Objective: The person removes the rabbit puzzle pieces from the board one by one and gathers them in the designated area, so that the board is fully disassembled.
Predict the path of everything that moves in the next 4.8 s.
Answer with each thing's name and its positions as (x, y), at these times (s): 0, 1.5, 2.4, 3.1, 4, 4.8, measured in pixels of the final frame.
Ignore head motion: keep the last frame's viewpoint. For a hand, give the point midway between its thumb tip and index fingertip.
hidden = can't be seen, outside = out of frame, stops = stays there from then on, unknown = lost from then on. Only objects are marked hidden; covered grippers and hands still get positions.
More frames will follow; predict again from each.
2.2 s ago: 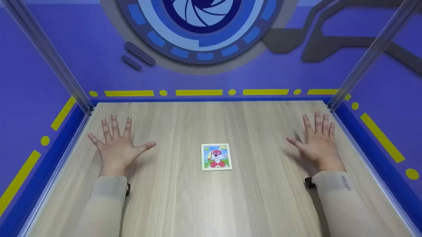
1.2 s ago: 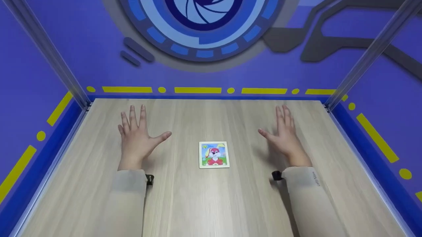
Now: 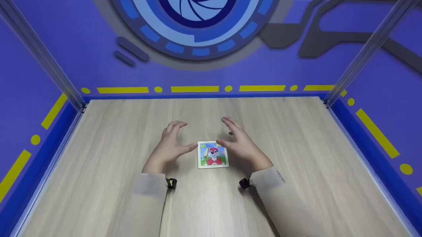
blue puzzle piece with green and yellow motif: (204, 146) (204, 146) (204, 146) (204, 146) (205, 145) (213, 136)
left hand: (195, 136) (206, 157) stops
right hand: (221, 131) (211, 150) (210, 150) (210, 150) (209, 149) (218, 139)

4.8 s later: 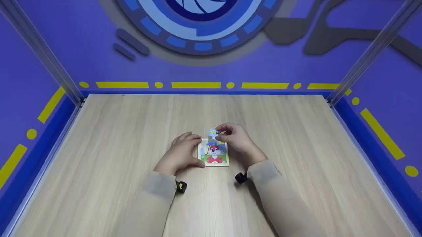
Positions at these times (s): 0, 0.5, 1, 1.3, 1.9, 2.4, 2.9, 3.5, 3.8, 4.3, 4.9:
blue puzzle piece with green and yellow motif: (214, 133) (230, 128) (241, 127) (247, 124) (251, 127) stops
right hand: (219, 137) (235, 131) (247, 128) (252, 127) (257, 131) (257, 132) (253, 128) (232, 133) (224, 139) (220, 146) (213, 148)

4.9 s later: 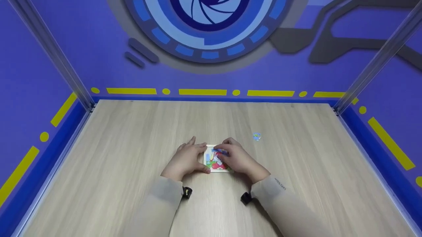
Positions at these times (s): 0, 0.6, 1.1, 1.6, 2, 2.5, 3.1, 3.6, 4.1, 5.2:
blue and red puzzle piece: (218, 151) (218, 151) (218, 151) (218, 151) (218, 150) (220, 147) (242, 132) (250, 131) (260, 130) (269, 136)
right hand: (218, 154) (217, 155) (217, 154) (219, 152) (219, 151) (222, 148) (244, 135) (252, 133) (262, 132) (273, 138)

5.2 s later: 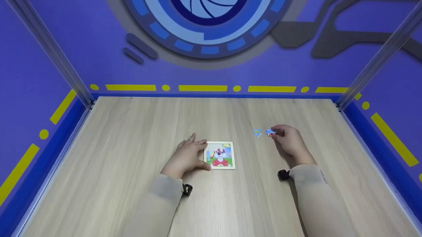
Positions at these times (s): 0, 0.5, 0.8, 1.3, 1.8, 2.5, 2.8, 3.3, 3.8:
right hand: (274, 134) (274, 134) (271, 131) (252, 131) (235, 137) (229, 149) (228, 151) stops

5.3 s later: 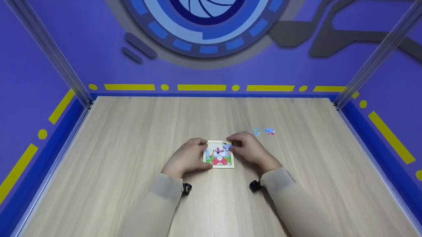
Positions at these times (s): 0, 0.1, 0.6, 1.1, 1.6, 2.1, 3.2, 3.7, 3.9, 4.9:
blue puzzle piece with yellow sun: (227, 145) (227, 145) (232, 139) (249, 133) (265, 131) (277, 129) (284, 132) hidden hidden (284, 132)
right hand: (230, 145) (230, 144) (236, 141) (253, 135) (269, 134) (281, 131) (286, 133) (280, 128) (268, 127) (220, 146)

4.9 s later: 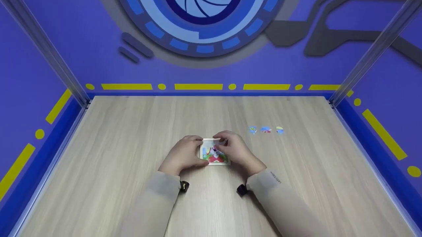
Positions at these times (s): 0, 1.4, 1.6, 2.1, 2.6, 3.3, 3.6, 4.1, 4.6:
light blue puzzle piece with yellow rabbit ear: (207, 151) (207, 151) (207, 152) (207, 151) (207, 150) (210, 148) (215, 144) (236, 138) (246, 139)
right hand: (217, 144) (212, 154) (212, 154) (211, 154) (211, 154) (214, 151) (219, 146) (239, 140) (249, 142)

